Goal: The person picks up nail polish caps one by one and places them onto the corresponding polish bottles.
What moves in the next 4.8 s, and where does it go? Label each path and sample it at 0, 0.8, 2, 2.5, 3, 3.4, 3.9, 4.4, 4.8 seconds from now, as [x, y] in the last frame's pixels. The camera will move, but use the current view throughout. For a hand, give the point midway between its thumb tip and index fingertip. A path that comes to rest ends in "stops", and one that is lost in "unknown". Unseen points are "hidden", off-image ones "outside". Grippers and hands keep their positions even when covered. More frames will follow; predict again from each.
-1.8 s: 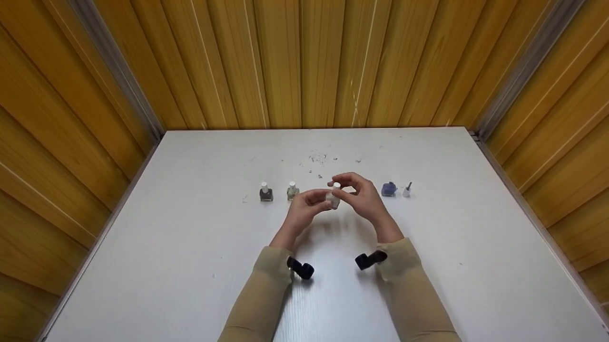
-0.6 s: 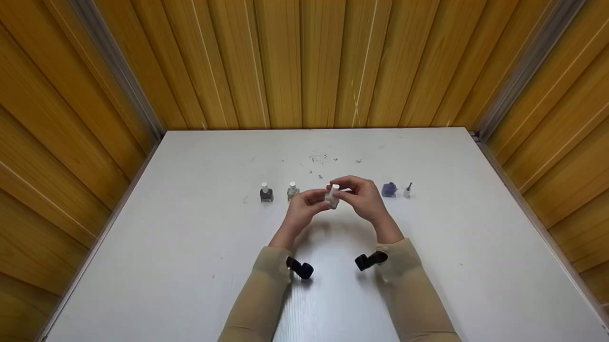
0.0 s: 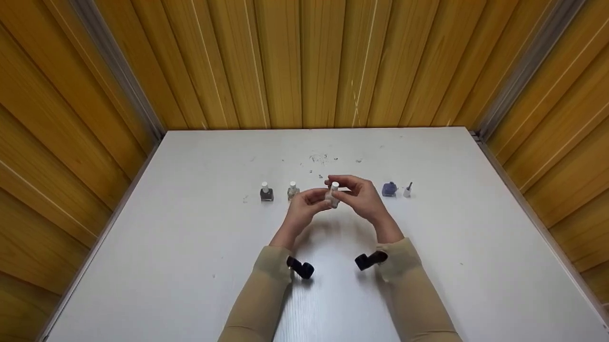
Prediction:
white polish cap with pale brush: [335, 187] [334, 186] [334, 184] [335, 184] [334, 185] [328, 184] [324, 182] stops
left hand: [336, 199] [337, 200] [336, 197] [336, 197] [337, 197] [329, 195] [323, 198] stops

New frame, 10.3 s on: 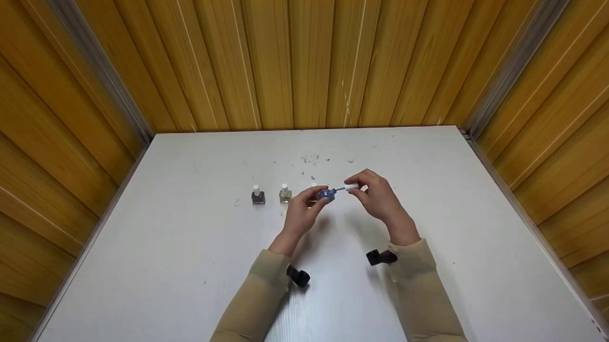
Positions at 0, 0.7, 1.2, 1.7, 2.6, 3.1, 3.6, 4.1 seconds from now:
white polish cap with blue brush: [352, 187] [344, 195] [344, 197] [344, 194] [340, 189] [337, 186] stops
right hand: [352, 190] [346, 197] [349, 201] [347, 195] [345, 185] stops

